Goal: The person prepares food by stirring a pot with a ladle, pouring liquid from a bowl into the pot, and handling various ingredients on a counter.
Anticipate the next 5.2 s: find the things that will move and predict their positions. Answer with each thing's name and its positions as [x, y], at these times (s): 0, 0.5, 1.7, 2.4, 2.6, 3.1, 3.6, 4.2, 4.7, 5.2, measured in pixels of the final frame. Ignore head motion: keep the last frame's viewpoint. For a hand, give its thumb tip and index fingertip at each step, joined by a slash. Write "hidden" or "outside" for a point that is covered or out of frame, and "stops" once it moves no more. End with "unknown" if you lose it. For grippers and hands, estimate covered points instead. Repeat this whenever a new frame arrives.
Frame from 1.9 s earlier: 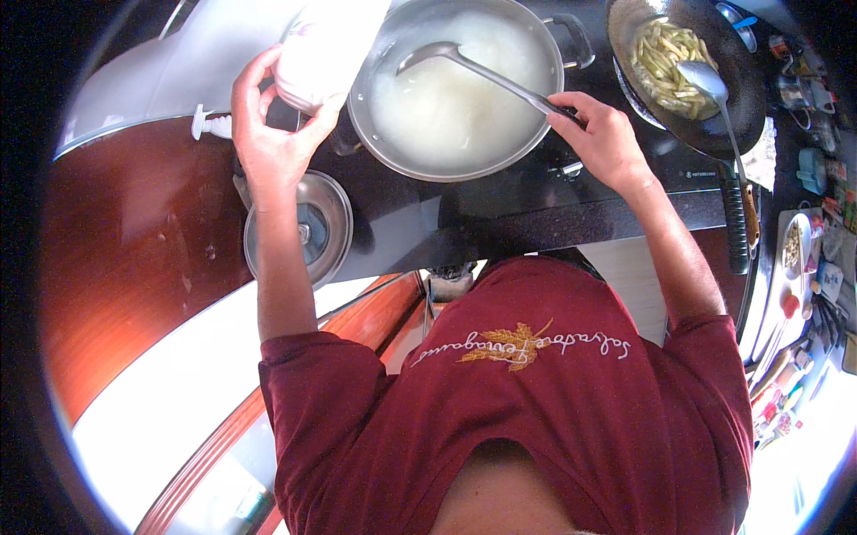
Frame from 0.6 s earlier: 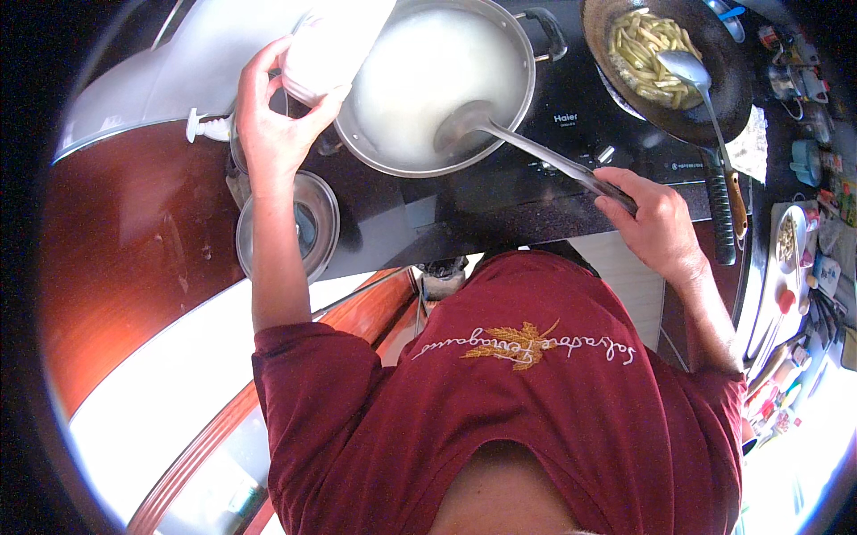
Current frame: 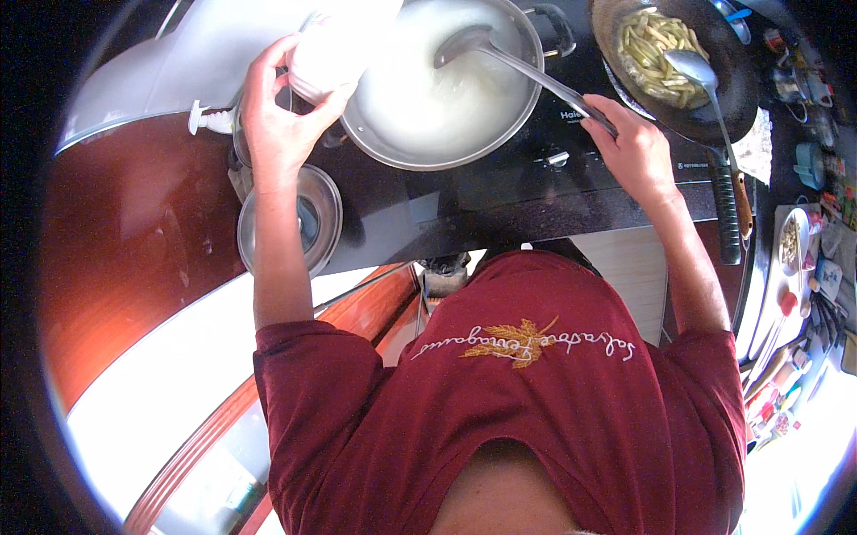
white ceramic bowl: [341, 44] [347, 55] [327, 56] [324, 62] [321, 64] [329, 61] [330, 63] [325, 75] stops
long-handled metal ladle: [520, 67] [508, 76] [529, 103] [475, 77] [483, 96] [545, 121] [526, 94] [532, 68] [523, 76] [518, 27]
left hand: [342, 84]/[296, 38] [344, 88]/[304, 42] [275, 61]/[274, 59] [276, 66]/[266, 63] [277, 67]/[260, 64] [287, 62]/[269, 57] [285, 71]/[273, 61] [282, 85]/[271, 74] stops
right hand: [588, 122]/[590, 99] [581, 128]/[578, 101] [604, 163]/[605, 136] [536, 119]/[534, 96] [561, 136]/[553, 111] [632, 171]/[625, 142] [597, 153]/[598, 122] [595, 116]/[594, 120] [620, 129]/[601, 147] [619, 122]/[614, 110]

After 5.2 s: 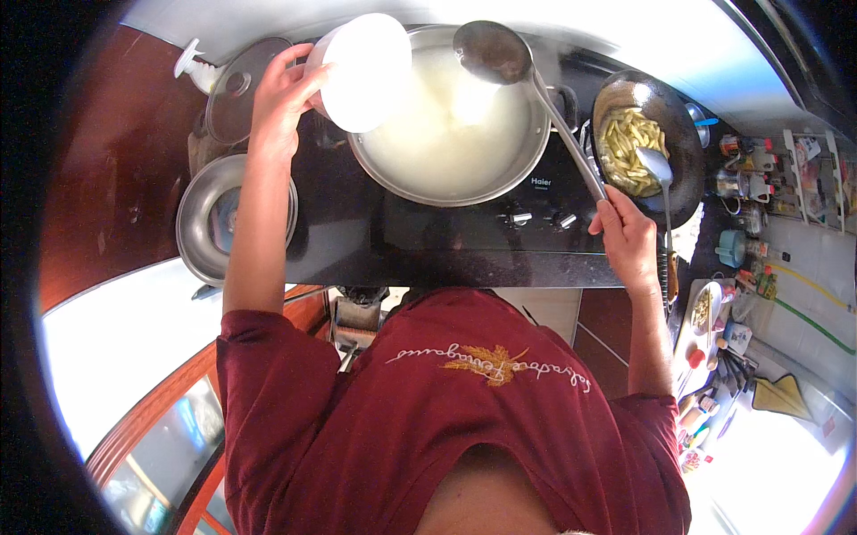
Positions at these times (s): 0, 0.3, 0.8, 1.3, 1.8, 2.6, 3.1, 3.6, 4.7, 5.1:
white ceramic bowl: [362, 72] [364, 67] [371, 61] [375, 66] [382, 61] [378, 69] [385, 68] [386, 71] [404, 86] [418, 82]
long-handled metal ladle: [548, 103] [535, 116] [494, 164] [512, 160] [552, 125] [536, 169] [573, 128] [547, 144] [524, 168] [537, 162]
left hand: [329, 65]/[312, 48] [331, 63]/[316, 40] [341, 51]/[327, 24] [344, 54]/[331, 27] [353, 51]/[340, 25] [353, 59]/[335, 35] [361, 58]/[343, 35] [361, 63]/[345, 37] [395, 67]/[391, 33] [410, 67]/[403, 31]
right hand: [602, 204]/[598, 192] [579, 189]/[586, 173] [549, 212]/[539, 219] [590, 225]/[572, 238] [608, 231]/[614, 208] [592, 206]/[581, 196] [630, 231]/[631, 201] [618, 248]/[613, 221] [602, 255]/[584, 227] [596, 247]/[587, 217]

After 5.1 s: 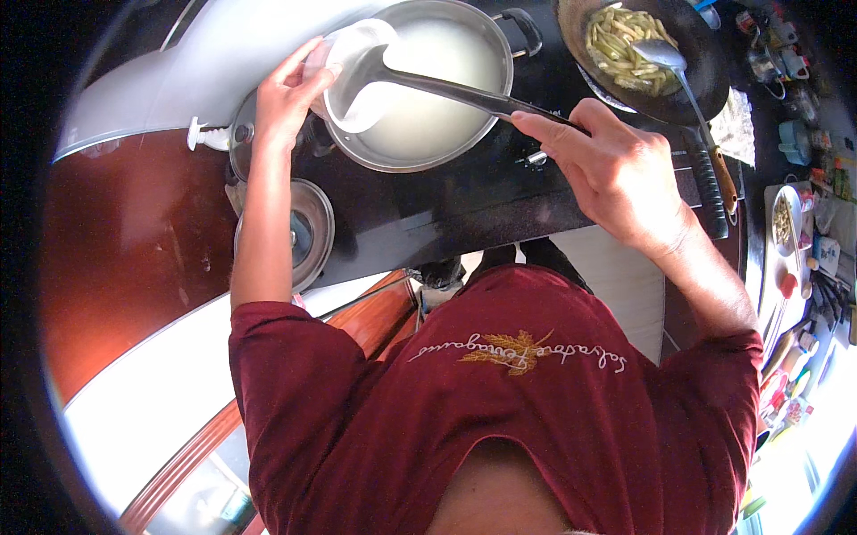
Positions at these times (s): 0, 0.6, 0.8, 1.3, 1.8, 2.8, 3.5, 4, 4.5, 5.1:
white ceramic bowl: [354, 74] [358, 64] [354, 65] [355, 78] [365, 81] [350, 70] [354, 77] [358, 72] [363, 60] [362, 56]
long-handled metal ladle: [442, 88] [455, 77] [483, 83] [456, 88] [458, 83] [465, 45] [457, 73] [461, 77] [487, 51] [480, 58]
left hand: [333, 67]/[320, 42] [331, 57]/[318, 37] [323, 56]/[311, 38] [323, 63]/[314, 47] [348, 58]/[342, 35] [308, 51]/[305, 37] [321, 44]/[319, 36] [333, 41]/[326, 32] [327, 41]/[321, 22] [333, 39]/[324, 19]
right hand: [569, 152]/[528, 120] [574, 139]/[539, 110] [603, 150]/[574, 118] [562, 141]/[537, 118] [542, 125]/[513, 98] [555, 91]/[535, 63] [561, 111]/[522, 89] [552, 124]/[516, 97] [559, 96]/[539, 70] [558, 110]/[532, 81]

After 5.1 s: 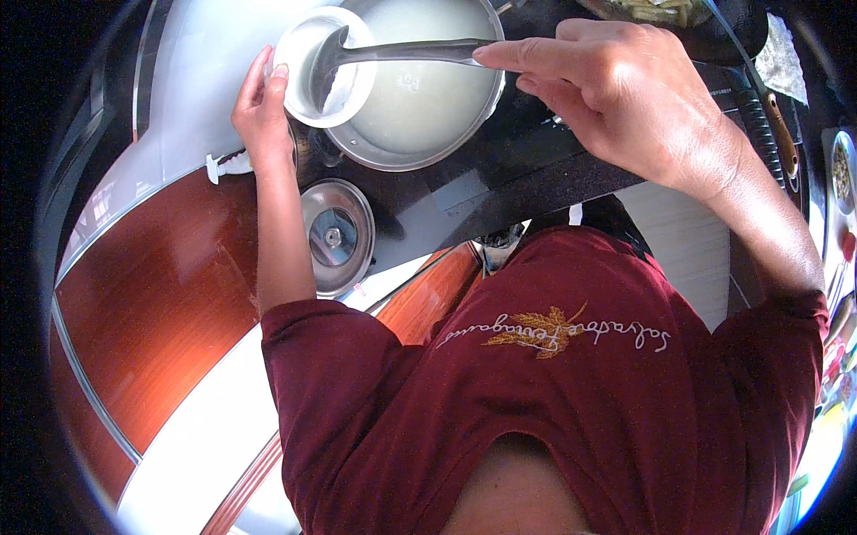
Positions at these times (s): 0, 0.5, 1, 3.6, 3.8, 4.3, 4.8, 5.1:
long-handled metal ladle: [408, 51] [469, 65] [432, 60] [456, 34] [475, 66] [470, 64] [458, 63] [472, 55]
left hand: [282, 66]/[268, 49] [280, 72]/[264, 58] [285, 72]/[265, 57] [295, 62]/[278, 53] [295, 64]/[275, 52] [299, 62]/[277, 47] [301, 64]/[277, 52] [290, 68]/[270, 59]
right hand: [538, 81]/[488, 56] [608, 105]/[571, 77] [573, 96]/[540, 61] [582, 94]/[569, 68] [606, 116]/[587, 87] [607, 115]/[586, 87] [591, 120]/[571, 90] [610, 118]/[591, 88]

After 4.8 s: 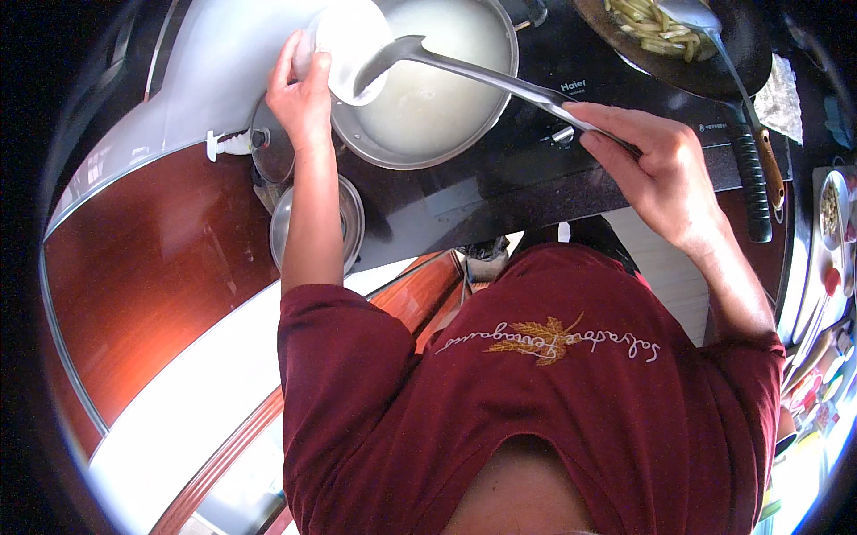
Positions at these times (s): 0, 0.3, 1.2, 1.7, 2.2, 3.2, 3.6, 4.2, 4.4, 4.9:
white ceramic bowl: [345, 51] [340, 51] [335, 59] [324, 64] [305, 71] [306, 174] [356, 237] [368, 249] [372, 253] [379, 253]
long-handled metal ladle: [475, 72] [485, 71] [495, 41] [502, 69] [492, 41] [417, 135] [371, 125] [402, 120] [385, 157] [384, 148]
left hand: [321, 52]/[300, 36] [310, 54]/[291, 42] [297, 63]/[279, 54] [278, 74]/[268, 66] [246, 99]/[266, 84] [280, 221]/[301, 185] [323, 270]/[340, 236] [337, 276]/[354, 248] [339, 281]/[356, 252] [346, 280]/[364, 251]
right hand: [590, 140]/[576, 111] [608, 140]/[594, 111] [606, 113]/[595, 89] [612, 140]/[600, 119] [600, 111]/[581, 102] [590, 165]/[569, 131] [511, 126]/[489, 97] [540, 130]/[542, 101] [517, 152]/[518, 129] [541, 144]/[524, 126]

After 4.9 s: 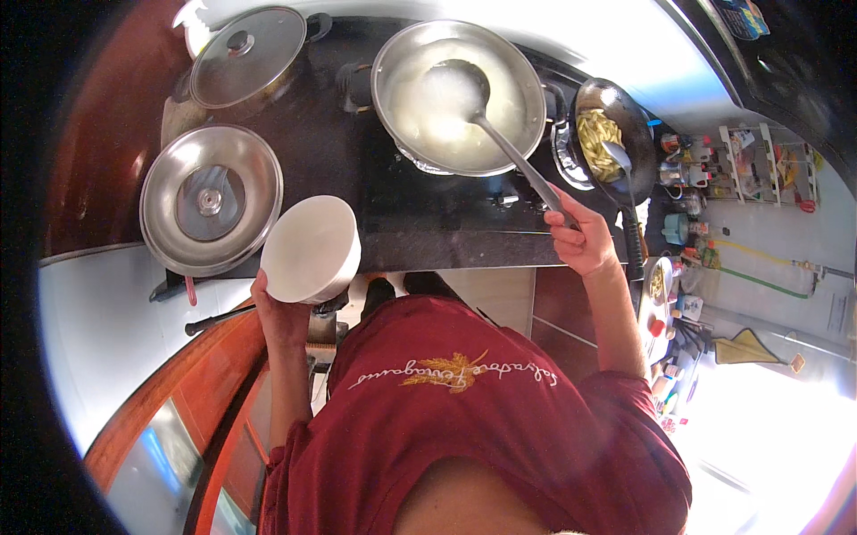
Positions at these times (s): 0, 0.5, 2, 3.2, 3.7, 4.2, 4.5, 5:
white ceramic bowl: [312, 249] [324, 242] [349, 236] [424, 274] [542, 396] [586, 451] [598, 444] [600, 442]
long-handled metal ladle: [498, 139] [549, 100] [512, 169] [528, 194] [522, 211] [522, 211] hidden hidden
left hand: [258, 270]/[284, 243] [268, 262]/[294, 236] [295, 240]/[323, 231] [385, 273]/[396, 265] [525, 400]/[531, 376] [586, 446]/[586, 435] [603, 436]/[596, 429] [610, 431]/[599, 431]
right hand: [566, 196]/[545, 182] [577, 174]/[581, 154] [526, 249]/[532, 225] [501, 258]/[518, 234] [528, 454]/[532, 449] [489, 484]/[487, 480] [517, 472]/[514, 470] [515, 474]/[510, 471]

